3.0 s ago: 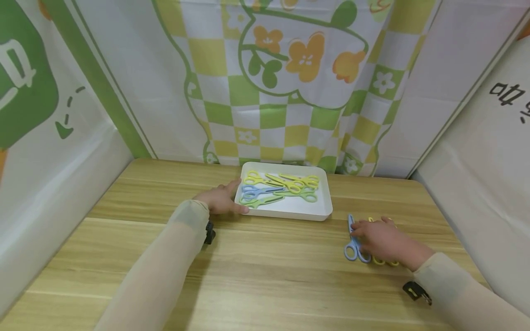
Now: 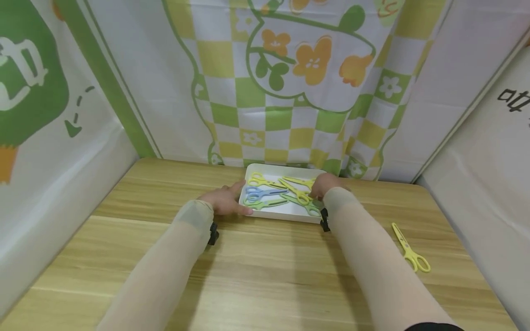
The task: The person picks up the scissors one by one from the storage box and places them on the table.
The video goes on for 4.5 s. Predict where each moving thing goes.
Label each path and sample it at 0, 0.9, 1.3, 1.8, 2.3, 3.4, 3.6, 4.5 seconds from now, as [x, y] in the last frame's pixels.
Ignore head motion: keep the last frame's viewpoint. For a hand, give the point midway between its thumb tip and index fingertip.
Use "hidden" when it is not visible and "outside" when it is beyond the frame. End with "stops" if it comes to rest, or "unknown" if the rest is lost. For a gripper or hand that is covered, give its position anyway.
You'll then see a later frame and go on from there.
yellow scissors: [298, 192] [300, 193] [307, 188] [312, 186] [317, 179] [348, 215] [342, 225] [335, 248]
right hand: [305, 196] [307, 197] [311, 194] [314, 194] [321, 189] [359, 216] [350, 226] [340, 238]

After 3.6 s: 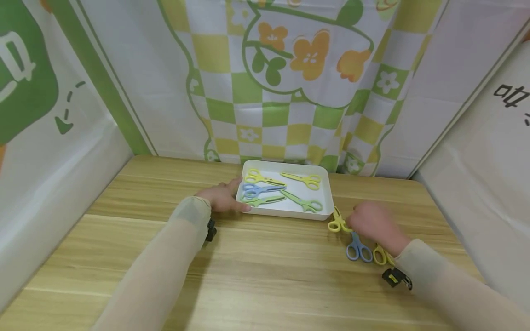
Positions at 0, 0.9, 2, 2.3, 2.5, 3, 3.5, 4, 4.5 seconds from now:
yellow scissors: [340, 222] [333, 244] stops
right hand: [348, 222] [338, 235] [329, 205] [318, 195] stops

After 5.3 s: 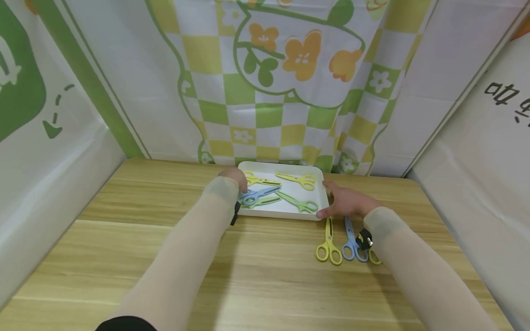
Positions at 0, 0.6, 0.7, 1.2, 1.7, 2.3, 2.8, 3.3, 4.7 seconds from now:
blue scissors: [257, 195] [260, 196] [259, 195] [253, 193] [257, 194] [266, 235] [258, 260] [265, 255] [306, 239]
left hand: [237, 190] [236, 193] [235, 191] [233, 189] [233, 193] [236, 227] [238, 251] [247, 268] [290, 259]

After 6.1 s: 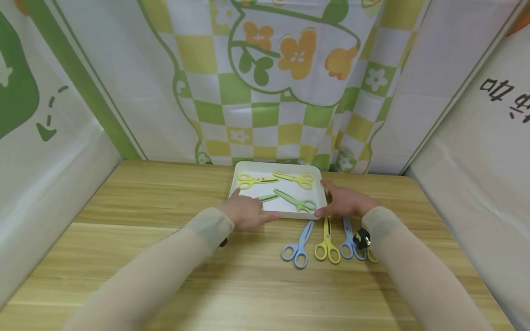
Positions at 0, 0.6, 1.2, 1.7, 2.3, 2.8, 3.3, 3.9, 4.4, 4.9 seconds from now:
green scissors: [264, 198] [256, 198] [257, 196] [255, 197] [255, 194] [252, 190] [266, 210] [260, 244] [258, 250] [266, 242]

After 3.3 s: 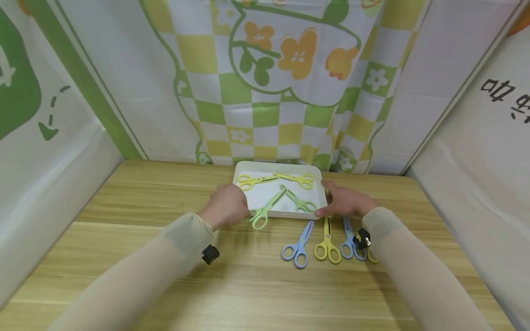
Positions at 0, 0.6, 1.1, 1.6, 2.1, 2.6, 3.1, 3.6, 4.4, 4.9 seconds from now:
green scissors: [266, 210] [260, 243] [258, 250] [266, 241] [272, 235] [271, 236] [266, 241] stops
yellow scissors: [256, 180] [256, 180] [256, 180] [256, 180] [256, 180] [256, 180] [261, 180] [260, 186] [258, 194] [259, 193]
left hand: [241, 215] [236, 240] [239, 252] [250, 255] [257, 252] [267, 241] [252, 191] [253, 203] [236, 186] [236, 195]

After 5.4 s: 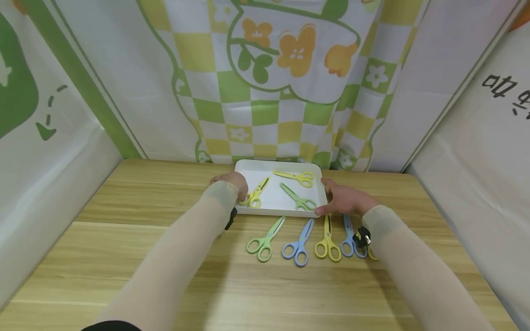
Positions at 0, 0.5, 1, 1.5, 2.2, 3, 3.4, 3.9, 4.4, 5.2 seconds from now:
yellow scissors: [257, 193] [254, 192] [254, 198] [249, 206] [239, 235] stops
left hand: [233, 196] [231, 196] [228, 204] [224, 213] [218, 232] [226, 239] [227, 241] [227, 241] [237, 226] [271, 189]

